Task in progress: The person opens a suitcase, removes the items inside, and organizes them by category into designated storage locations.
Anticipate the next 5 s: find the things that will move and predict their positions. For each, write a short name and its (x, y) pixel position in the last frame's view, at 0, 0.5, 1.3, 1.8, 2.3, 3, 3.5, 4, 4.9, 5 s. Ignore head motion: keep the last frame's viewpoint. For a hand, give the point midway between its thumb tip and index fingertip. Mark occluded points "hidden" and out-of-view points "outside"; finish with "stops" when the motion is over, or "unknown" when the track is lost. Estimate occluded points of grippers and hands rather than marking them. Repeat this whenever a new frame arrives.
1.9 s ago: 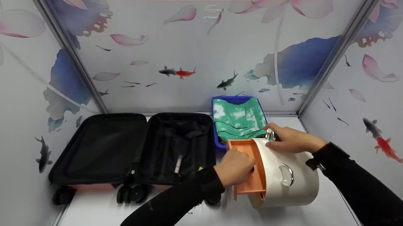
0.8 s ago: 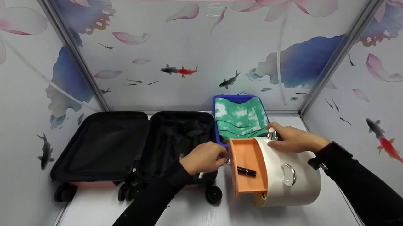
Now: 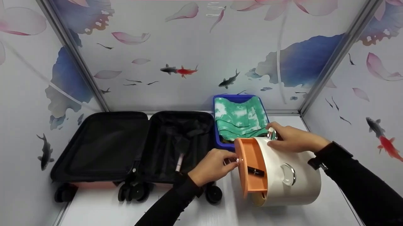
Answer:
yellow drawer: (258, 199) (258, 199) (258, 199) (258, 199) (252, 174) (247, 173) (242, 173) stops
left hand: (242, 162) (256, 162) (258, 162) (252, 170) (253, 172) (239, 172) (228, 171) (224, 167) (186, 159) (186, 160)

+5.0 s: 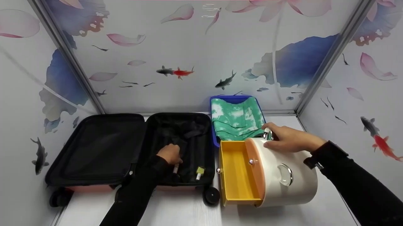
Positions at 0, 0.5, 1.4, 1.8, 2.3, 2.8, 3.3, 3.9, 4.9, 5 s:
yellow drawer: (238, 173) (238, 173) (238, 173) (238, 173) (238, 173) (238, 173) (238, 173) (238, 173) (246, 174) (247, 174)
pink lip gloss tube: (176, 167) (174, 167) (216, 145) (237, 158) (243, 171) (243, 179) (241, 189) (241, 189) (241, 189) hidden
left hand: (183, 162) (184, 160) (222, 147) (244, 160) (244, 173) (244, 177) (229, 152) (223, 171) (241, 173) (244, 173)

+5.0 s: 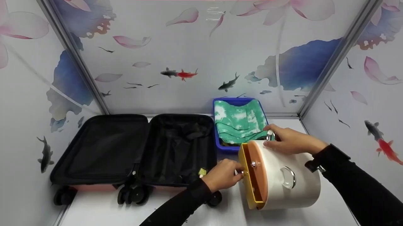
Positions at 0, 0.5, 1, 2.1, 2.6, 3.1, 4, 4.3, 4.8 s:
gray-green drawer: hidden (248, 191) (248, 191) (247, 186) (244, 183) (238, 183) stops
left hand: (246, 175) (252, 175) (252, 175) (247, 184) (236, 184) (225, 188) (218, 166) (209, 167) (209, 172)

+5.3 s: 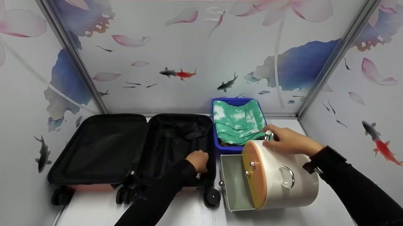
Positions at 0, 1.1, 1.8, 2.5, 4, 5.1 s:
gray-green drawer: (236, 183) (236, 183) (236, 183) (236, 183) (238, 183) (245, 183)
small yellow bottle with white cap: (199, 174) (238, 160) (240, 181) (240, 183) (238, 184) hidden
left hand: (207, 168) (241, 161) (240, 182) (240, 180) (224, 182) (240, 181)

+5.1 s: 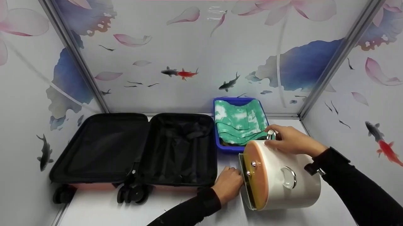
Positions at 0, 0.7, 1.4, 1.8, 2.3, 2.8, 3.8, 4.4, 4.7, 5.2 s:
white cosmetic organizer box: (283, 175) (283, 175) (282, 175) (282, 175) (283, 175) (285, 176) (303, 173) (310, 165) (313, 155) (310, 146)
gray-green drawer: (246, 183) (247, 186) (302, 164) stops
left hand: (241, 181) (246, 181) (227, 168) (207, 183) (201, 186) stops
right hand: (266, 139) (267, 139) (267, 137) (270, 136) (272, 139) (276, 142) (298, 136) (305, 134) (308, 132) (307, 126)

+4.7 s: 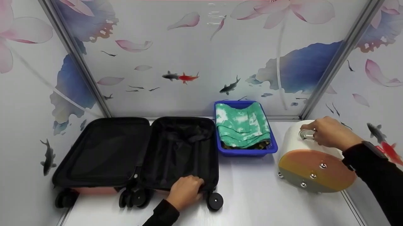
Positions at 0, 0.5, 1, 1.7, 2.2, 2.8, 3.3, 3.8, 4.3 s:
white cosmetic organizer box: (315, 157) (312, 148) (310, 145) (307, 135) (303, 128) (301, 124) stops
right hand: (310, 134) (308, 128) (301, 123) (298, 119) (295, 112) (294, 109) (294, 109) (293, 108) (281, 120)

